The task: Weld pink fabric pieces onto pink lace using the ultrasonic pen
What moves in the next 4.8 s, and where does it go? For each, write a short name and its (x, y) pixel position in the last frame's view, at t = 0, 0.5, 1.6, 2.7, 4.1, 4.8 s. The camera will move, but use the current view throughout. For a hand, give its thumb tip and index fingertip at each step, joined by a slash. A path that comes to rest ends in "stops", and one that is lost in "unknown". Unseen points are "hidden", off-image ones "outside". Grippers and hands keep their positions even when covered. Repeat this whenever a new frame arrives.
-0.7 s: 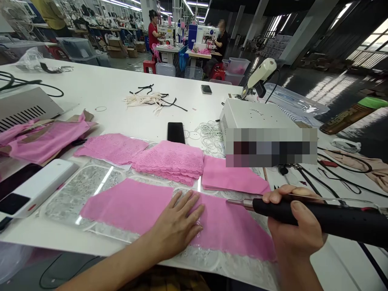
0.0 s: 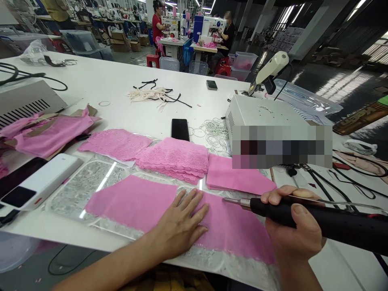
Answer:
black ultrasonic welding pen: (310, 217) (300, 213) (294, 207) (334, 222) (369, 233) outside
left hand: (207, 228)/(208, 207) (208, 228)/(208, 206) (208, 228)/(209, 206) (206, 226)/(209, 206) (202, 221)/(210, 204) (201, 220)/(210, 204)
right hand: (291, 205)/(295, 197) (281, 200)/(286, 192) (264, 193)/(271, 190) (301, 205)/(309, 200) (329, 211)/(337, 210) (354, 235)/(360, 229)

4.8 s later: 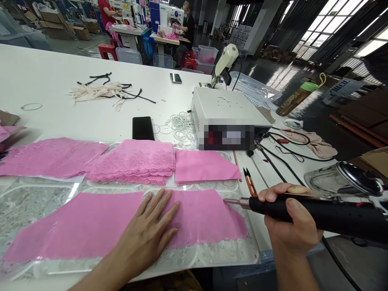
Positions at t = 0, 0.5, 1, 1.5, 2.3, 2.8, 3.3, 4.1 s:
black ultrasonic welding pen: (309, 213) (313, 213) (335, 233) (349, 241) (361, 252) (361, 252) (369, 262) (378, 272)
right hand: (287, 200)/(290, 194) (283, 197)/(289, 196) (311, 218)/(315, 210) (319, 221)/(325, 216) (332, 233)/(337, 227) (329, 229)/(334, 224) (343, 241)/(343, 232) (355, 253)/(357, 245)

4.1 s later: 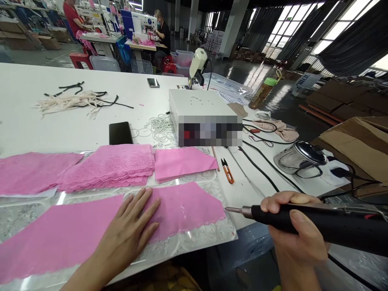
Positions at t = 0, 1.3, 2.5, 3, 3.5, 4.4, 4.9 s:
black ultrasonic welding pen: (315, 222) (307, 216) (246, 211) hidden hidden hidden hidden
pink lace panel with fabric layer: (182, 209) (182, 209) (184, 204) (156, 217) (42, 264) (16, 285) outside
left hand: (154, 221)/(160, 200) (153, 221)/(160, 199) (226, 225)/(222, 228) (161, 188)/(164, 187) outside outside outside

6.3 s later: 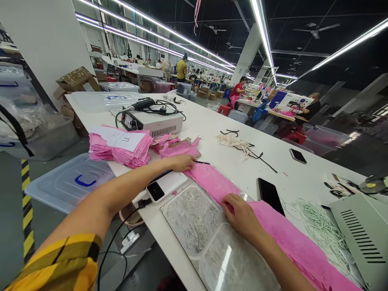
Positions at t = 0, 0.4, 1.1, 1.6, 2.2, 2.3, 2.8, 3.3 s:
pink lace piece: hidden hidden hidden (262, 217) (263, 252) (252, 260) (241, 269) (241, 269)
left hand: (195, 170)/(198, 166) (195, 174)/(198, 171) (246, 219)/(245, 214) (264, 211)/(263, 206) (222, 219)/(221, 225) (209, 223)/(209, 231) (238, 216)/(239, 218) (245, 220)/(245, 214)
right hand: (224, 203)/(223, 206) (224, 202)/(220, 207) (275, 239)/(270, 234) (272, 230)/(273, 224) outside/(273, 286) outside (274, 243)/(267, 235) (270, 238)/(263, 233)

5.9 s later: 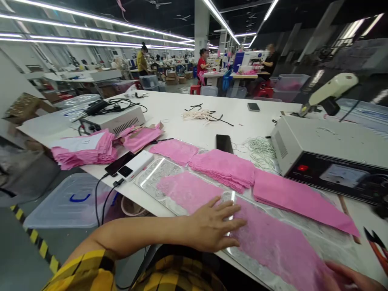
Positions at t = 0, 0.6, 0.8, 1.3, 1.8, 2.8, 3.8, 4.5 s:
pink lace piece: (188, 190) (191, 196) (205, 205) stops
plain pink fabric piece: hidden hidden hidden hidden (289, 188) (289, 189) (286, 242) (269, 222)
left hand: (239, 246)/(244, 220) (210, 238)/(217, 209) (236, 202)/(237, 200) (263, 194)/(263, 186) unknown

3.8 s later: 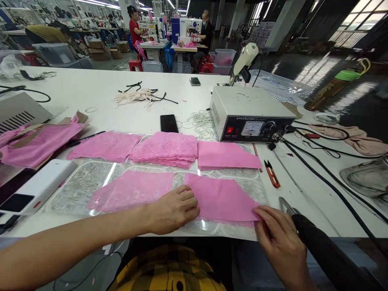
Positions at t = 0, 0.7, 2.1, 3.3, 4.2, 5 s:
plain pink fabric piece: (221, 198) (210, 188) (207, 192) (135, 192) (147, 198) (139, 195)
plain pink fabric piece: hidden (259, 214) (228, 206) stops
left hand: (196, 212)/(197, 216) (254, 221)/(252, 212) (197, 167)/(192, 172) (106, 183)/(100, 188) (134, 213)/(143, 189) (146, 231)/(161, 205)
right hand: (259, 218)/(251, 209) (265, 217)/(268, 207) (232, 230)/(232, 219) (162, 201)/(162, 205) (170, 190)/(165, 183) (163, 220)/(151, 216)

